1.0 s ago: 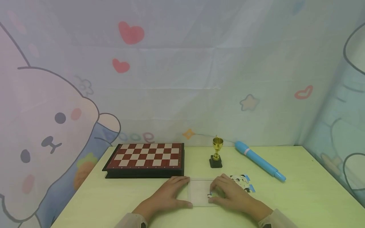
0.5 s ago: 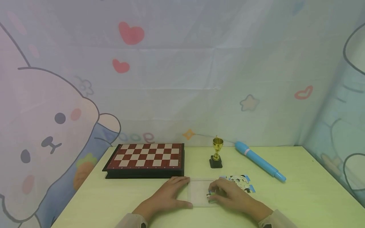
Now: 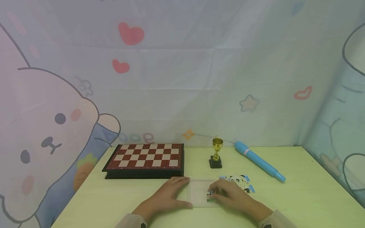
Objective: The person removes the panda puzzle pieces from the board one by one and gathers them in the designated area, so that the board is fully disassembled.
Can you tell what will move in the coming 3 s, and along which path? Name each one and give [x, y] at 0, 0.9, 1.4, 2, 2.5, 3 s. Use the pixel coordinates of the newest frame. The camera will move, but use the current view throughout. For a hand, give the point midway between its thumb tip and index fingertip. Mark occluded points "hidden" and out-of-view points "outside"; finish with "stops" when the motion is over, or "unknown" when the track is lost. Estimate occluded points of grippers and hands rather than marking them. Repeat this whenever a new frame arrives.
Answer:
panda puzzle corner piece: [211, 196] [214, 193] [245, 190] [258, 201] stops
right hand: [207, 189] [210, 186] [238, 185] [251, 192] stops

